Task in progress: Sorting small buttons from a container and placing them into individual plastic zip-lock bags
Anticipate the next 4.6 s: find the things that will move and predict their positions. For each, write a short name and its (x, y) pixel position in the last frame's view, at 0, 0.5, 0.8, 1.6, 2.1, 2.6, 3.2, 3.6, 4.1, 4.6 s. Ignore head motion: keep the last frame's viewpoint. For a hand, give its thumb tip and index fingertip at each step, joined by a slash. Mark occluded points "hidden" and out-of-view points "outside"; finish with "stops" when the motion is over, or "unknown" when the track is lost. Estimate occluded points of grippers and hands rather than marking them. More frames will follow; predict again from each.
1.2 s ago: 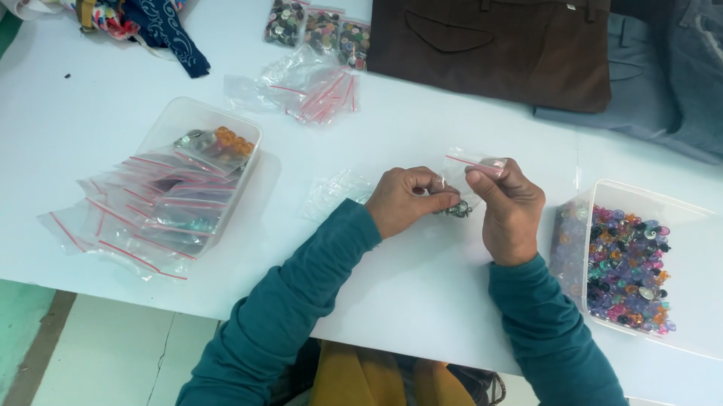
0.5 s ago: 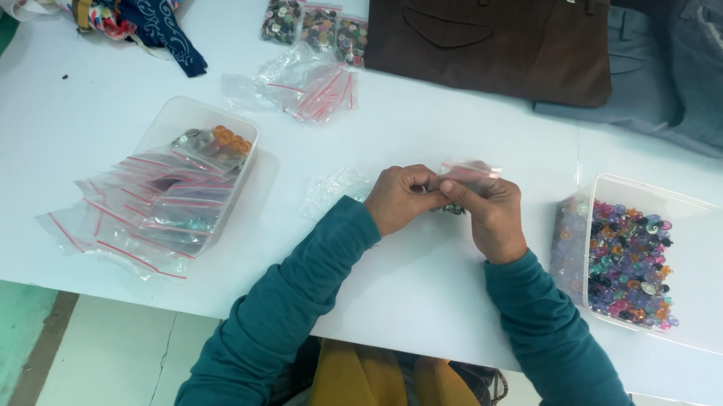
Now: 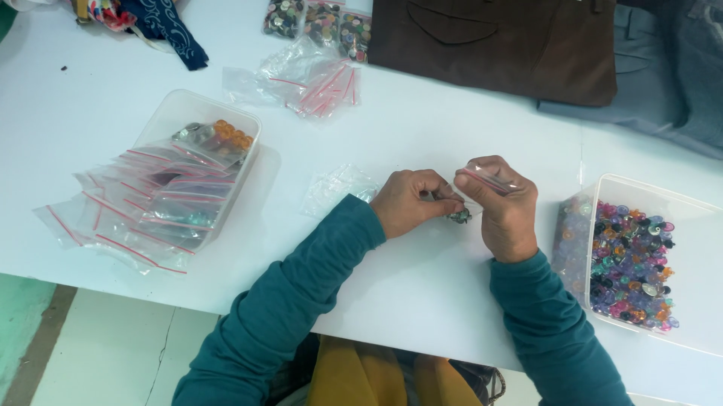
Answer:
small clear zip-lock bag with dark metallic buttons: (471, 195) (465, 172) (467, 175) (463, 169) (451, 175) (450, 184) (456, 184) (462, 185) (452, 184) (433, 184)
left hand: (463, 210)/(456, 205) (459, 192)/(452, 190) (463, 195)/(455, 195) (456, 187)/(450, 185) (448, 167)/(447, 163) (454, 178)/(454, 172) (454, 179)/(454, 174) (455, 180)/(457, 176) (446, 166)/(449, 164) (424, 160)/(430, 155)
right hand: (459, 178)/(464, 175) (470, 164)/(473, 165) (468, 167)/(469, 166) (473, 165)/(479, 166) (463, 176)/(469, 177) (459, 174)/(462, 174) (464, 174)/(468, 171) (442, 188)/(450, 182) (428, 186)/(432, 184) (432, 191)/(430, 195)

